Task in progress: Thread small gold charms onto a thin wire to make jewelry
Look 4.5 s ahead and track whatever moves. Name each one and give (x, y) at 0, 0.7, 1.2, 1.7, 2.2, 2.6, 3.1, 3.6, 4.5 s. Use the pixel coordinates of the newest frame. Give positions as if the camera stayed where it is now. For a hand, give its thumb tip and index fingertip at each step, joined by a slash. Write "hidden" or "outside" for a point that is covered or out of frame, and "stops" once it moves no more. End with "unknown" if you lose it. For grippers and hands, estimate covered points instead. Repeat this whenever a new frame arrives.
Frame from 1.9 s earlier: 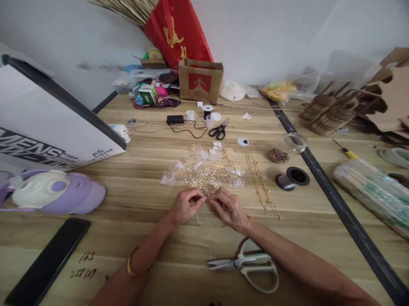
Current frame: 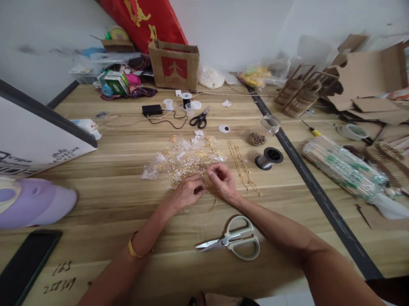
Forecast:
thin wire strung with small gold charms: (208, 183) (210, 180) (210, 180) (210, 182) (210, 182) (210, 183) (210, 184) (210, 183) (195, 196)
right hand: (209, 172)/(209, 174) (211, 167)/(212, 170) (211, 166)/(212, 169) (211, 167)/(211, 170) (211, 167)/(211, 170) (210, 167)/(211, 170) (210, 167)/(211, 170) (210, 168)/(211, 170) (197, 201)/(194, 201)

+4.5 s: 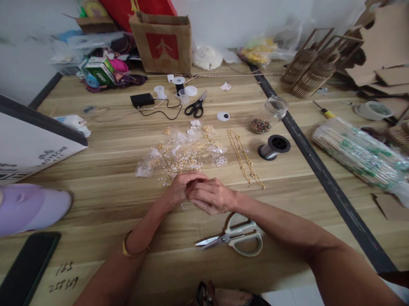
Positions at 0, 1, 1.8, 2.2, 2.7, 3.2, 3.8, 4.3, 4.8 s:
thin wire strung with small gold charms: (190, 195) (184, 194) (187, 182) (188, 184) (187, 184) (188, 182) (188, 181) (192, 177) (196, 173)
left hand: (204, 187)/(209, 182) (181, 170)/(185, 167) (185, 178)/(186, 183) (188, 184)/(188, 187) (187, 183)/(186, 188) (184, 184)/(185, 186) (186, 184)/(187, 187) (185, 181)/(187, 184) (192, 179)/(193, 181)
right hand: (193, 200)/(190, 200) (190, 205)/(186, 203) (192, 188)/(190, 189) (193, 186)/(190, 187) (192, 186)/(189, 187) (194, 183)/(191, 186) (193, 184)/(192, 186) (199, 171)/(199, 174) (201, 166)/(202, 169)

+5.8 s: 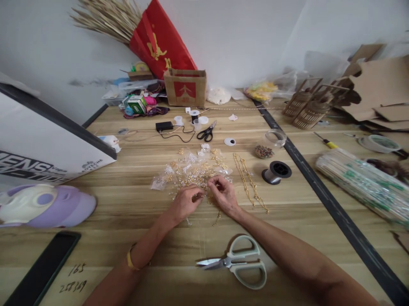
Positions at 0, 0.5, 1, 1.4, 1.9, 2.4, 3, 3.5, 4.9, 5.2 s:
thin wire strung with small gold charms: (206, 190) (208, 189) (209, 187) (208, 187) (199, 192) (197, 195) (201, 193) (201, 195) (198, 199) (199, 201)
left hand: (201, 197)/(205, 197) (210, 196)/(213, 199) (209, 195)/(213, 195) (207, 195)/(207, 196) (196, 192)/(196, 193) (195, 196)/(194, 196) (194, 200)/(193, 198) (196, 201)/(193, 200) (197, 203)/(196, 199) (198, 204)/(196, 200)
right hand: (209, 183)/(209, 186) (209, 183)/(209, 186) (209, 183)/(209, 185) (209, 183)/(209, 186) (205, 194)/(203, 197) (202, 199)/(200, 202) (206, 191)/(206, 194) (207, 188)/(206, 191) (201, 202)/(199, 203) (201, 202)/(199, 203)

